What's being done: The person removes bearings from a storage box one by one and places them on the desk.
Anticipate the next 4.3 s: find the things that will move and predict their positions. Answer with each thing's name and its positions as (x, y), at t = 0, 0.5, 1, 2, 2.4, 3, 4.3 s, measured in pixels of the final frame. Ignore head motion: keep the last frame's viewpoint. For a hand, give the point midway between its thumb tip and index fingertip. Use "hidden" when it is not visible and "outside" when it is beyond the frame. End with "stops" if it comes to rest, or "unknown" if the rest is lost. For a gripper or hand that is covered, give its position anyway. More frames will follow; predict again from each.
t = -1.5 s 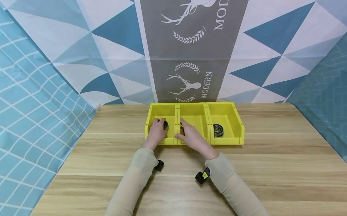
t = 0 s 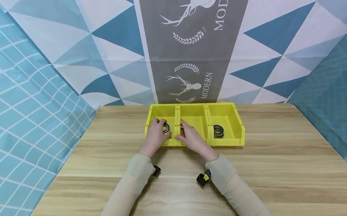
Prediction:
black and silver ring bearing: (165, 128) (164, 130) (162, 135) (157, 142) (155, 145) (151, 151) (149, 159)
left hand: (165, 128) (164, 130) (163, 134) (158, 142) (156, 147) (151, 151) (148, 162)

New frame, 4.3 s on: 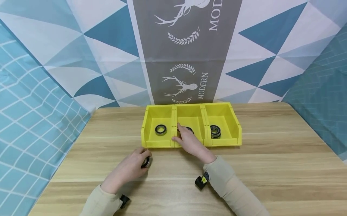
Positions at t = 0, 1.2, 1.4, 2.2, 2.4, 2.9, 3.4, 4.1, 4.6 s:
left hand: (145, 164) (144, 167) (145, 167) (145, 168) (145, 168) (144, 168) (144, 167) (147, 159) (158, 136)

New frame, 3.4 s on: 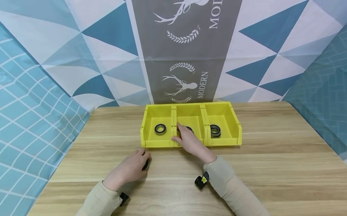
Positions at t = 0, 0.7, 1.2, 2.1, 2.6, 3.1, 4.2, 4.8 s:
left hand: (144, 167) (146, 159) (158, 135) (162, 129) (163, 129) stops

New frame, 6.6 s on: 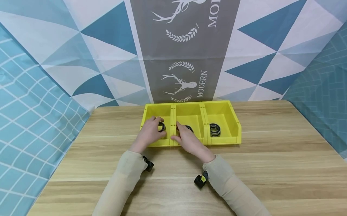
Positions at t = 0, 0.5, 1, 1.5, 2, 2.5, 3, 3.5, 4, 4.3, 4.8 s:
black and silver ring bearing: (160, 127) (160, 131) (160, 136) (161, 141) (161, 146) (161, 152) (162, 157) (163, 160) (164, 162) stops
left hand: (161, 127) (161, 130) (161, 136) (161, 142) (162, 148) (162, 153) (163, 159) (164, 163) (163, 165) stops

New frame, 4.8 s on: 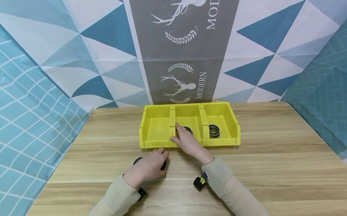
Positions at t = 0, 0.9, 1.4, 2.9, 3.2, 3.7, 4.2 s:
left hand: (163, 168) (163, 168) (165, 163) (168, 137) stops

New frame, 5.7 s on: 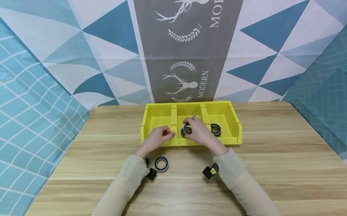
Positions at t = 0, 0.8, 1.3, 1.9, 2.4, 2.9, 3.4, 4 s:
black and silver ring bearing: (188, 128) (188, 135) (187, 141) (187, 151) (185, 157) (182, 164) stops
right hand: (181, 130) (181, 137) (180, 144) (181, 155) (180, 161) (179, 169) stops

